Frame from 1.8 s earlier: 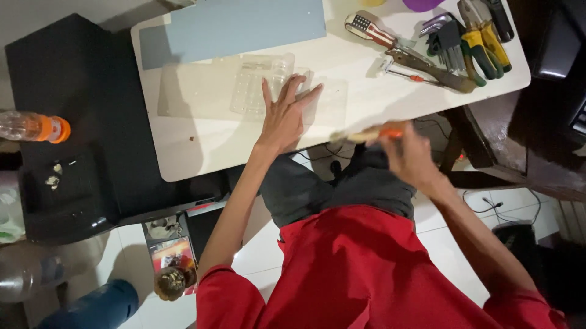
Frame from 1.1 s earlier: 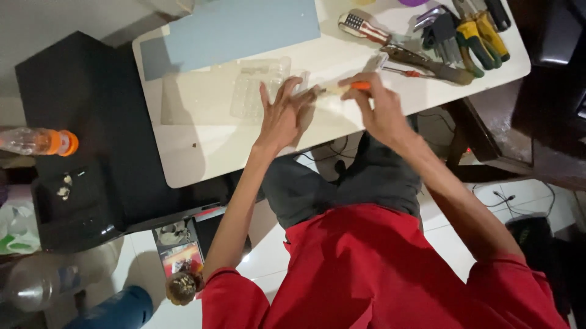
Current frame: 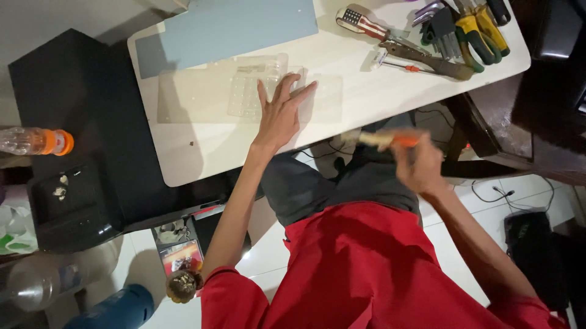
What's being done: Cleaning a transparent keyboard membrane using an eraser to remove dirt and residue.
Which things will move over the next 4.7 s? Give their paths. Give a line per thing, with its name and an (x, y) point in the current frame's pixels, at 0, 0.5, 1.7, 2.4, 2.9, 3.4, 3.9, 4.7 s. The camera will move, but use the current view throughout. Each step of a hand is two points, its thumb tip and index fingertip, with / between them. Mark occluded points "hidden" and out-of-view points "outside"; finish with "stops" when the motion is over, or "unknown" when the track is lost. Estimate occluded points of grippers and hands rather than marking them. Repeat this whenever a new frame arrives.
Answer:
transparent keyboard membrane: (250, 94) (249, 92) (242, 97) stops
paintbrush with orange-tipped handle: (380, 139) (392, 85) (406, 42) stops
small white eraser: (380, 58) (380, 58) (343, 97) (334, 102) (337, 101) (337, 104) (332, 121) (328, 128)
left hand: (293, 106)/(317, 84) (297, 112)/(314, 89) (325, 129)/(311, 95) (324, 126)/(319, 93) (322, 124)/(322, 90) stops
right hand: (395, 141)/(396, 139) (402, 87)/(404, 82) (344, 102)/(339, 93) (339, 108)/(333, 100) (336, 103)/(335, 97) (335, 105)/(333, 101) (331, 123)/(330, 120) (331, 128)/(328, 125)

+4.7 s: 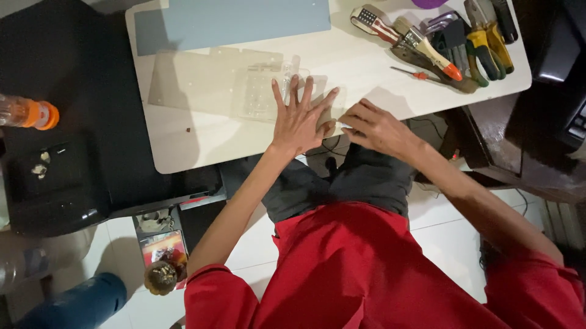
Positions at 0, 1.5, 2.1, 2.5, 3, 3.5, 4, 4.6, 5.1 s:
transparent keyboard membrane: (249, 88) (250, 86) (249, 87) (248, 87) (247, 87) (246, 86) (231, 87) (241, 90) (254, 87)
small white eraser: (344, 125) (345, 123) (349, 107) (348, 114) (350, 92) (350, 111) (332, 101) (312, 108) (314, 105)
left hand: (331, 123)/(338, 89) (329, 121)/(338, 87) (333, 120)/(336, 87) (329, 121)/(335, 88) (331, 120)/(334, 88) (326, 124)/(320, 87) (276, 107)/(211, 90) (270, 105)/(256, 99) (285, 108)/(285, 112)
right hand: (343, 126)/(342, 123) (343, 125)/(343, 119) (347, 111)/(346, 105) (345, 115)/(345, 112) (346, 95)/(347, 90) (343, 113)/(342, 104) (328, 102)/(330, 97) (315, 111)/(314, 102) (316, 107)/(315, 96)

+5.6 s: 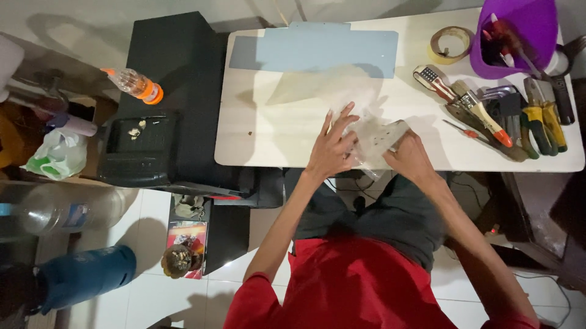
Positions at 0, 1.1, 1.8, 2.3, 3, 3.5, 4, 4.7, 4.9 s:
transparent keyboard membrane: (343, 110) (333, 88) (332, 93) (331, 93) (332, 92) (334, 90) stops
small white eraser: hidden (368, 149) (379, 142) (376, 137) (375, 137) (373, 133) (367, 126) (377, 138) (373, 131)
left hand: (352, 140)/(353, 141) (327, 108)/(313, 87) (347, 137)/(358, 124) (352, 144)/(361, 128) (357, 148)/(362, 130) (356, 147)/(362, 130) (356, 146)/(356, 134) (355, 148)/(361, 129) (356, 148)/(362, 131)
right hand: (381, 142)/(389, 147) (363, 149)/(365, 143) (379, 144)/(373, 139) (377, 141)/(374, 134) (377, 137)/(376, 136) (373, 134)/(376, 134) (369, 126)/(372, 127) (379, 139)/(383, 141) (374, 129)/(377, 132)

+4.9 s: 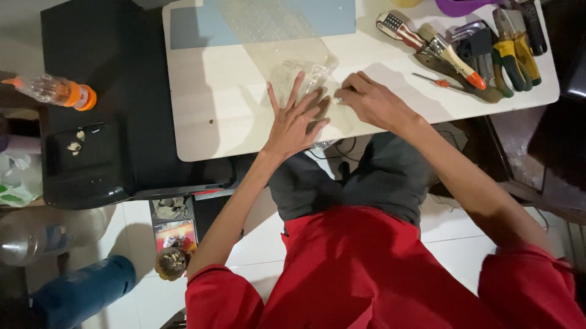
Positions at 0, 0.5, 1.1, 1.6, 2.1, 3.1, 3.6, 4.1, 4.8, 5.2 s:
small white eraser: (340, 100) (334, 99) (341, 106) (340, 107) (340, 105) (339, 99) (339, 97) (336, 101) (369, 80) (367, 79)
right hand: (341, 97)/(345, 100) (336, 98)/(338, 98) (345, 105)/(343, 107) (345, 107)/(343, 108) (341, 104)/(347, 105) (342, 100)/(339, 98) (342, 97)/(338, 95) (338, 101)/(340, 99) (372, 84)/(369, 80) (369, 83)/(367, 80)

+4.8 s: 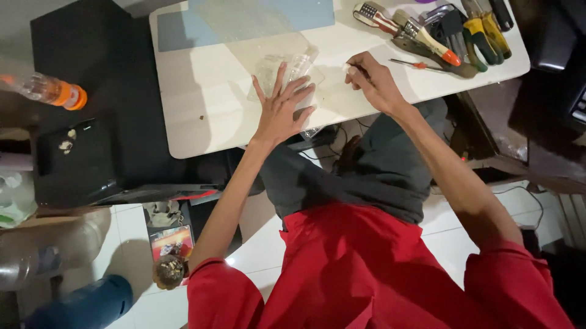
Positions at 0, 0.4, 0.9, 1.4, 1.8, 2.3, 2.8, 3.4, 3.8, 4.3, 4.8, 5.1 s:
small white eraser: (349, 69) (346, 67) (347, 71) (345, 72) (345, 74) (343, 80) (338, 83) (326, 79) (322, 79) (326, 81) (327, 80) (320, 88)
right hand: (352, 71)/(350, 69) (349, 70)/(347, 68) (349, 73)/(347, 72) (349, 74)/(347, 74) (346, 78)/(345, 76) (339, 85)/(336, 78) (336, 91)/(331, 81) (326, 84)/(322, 75) (318, 86)/(320, 78) (321, 85)/(324, 80) (321, 83)/(326, 77) (314, 92)/(318, 86)

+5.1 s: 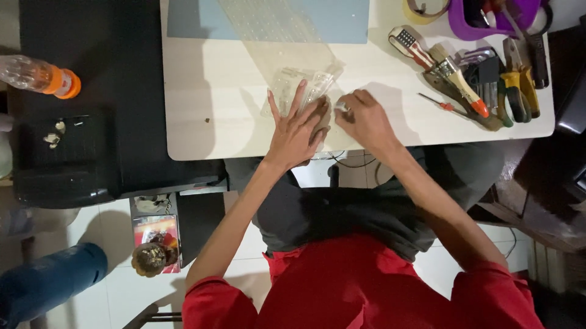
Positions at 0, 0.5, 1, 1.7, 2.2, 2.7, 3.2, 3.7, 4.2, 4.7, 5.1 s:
small white eraser: (342, 107) (347, 101) (346, 102) (348, 104) (339, 108) (340, 101) (347, 95) (344, 88) (338, 88) (333, 90) (338, 84)
right hand: (335, 110)/(340, 104) (341, 104)/(347, 98) (340, 107)/(345, 101) (341, 107)/(346, 101) (333, 113)/(338, 104) (335, 108)/(340, 99) (341, 104)/(346, 93) (341, 92)/(344, 85) (335, 93)/(339, 85) (329, 96)/(334, 89) (335, 89)/(337, 83)

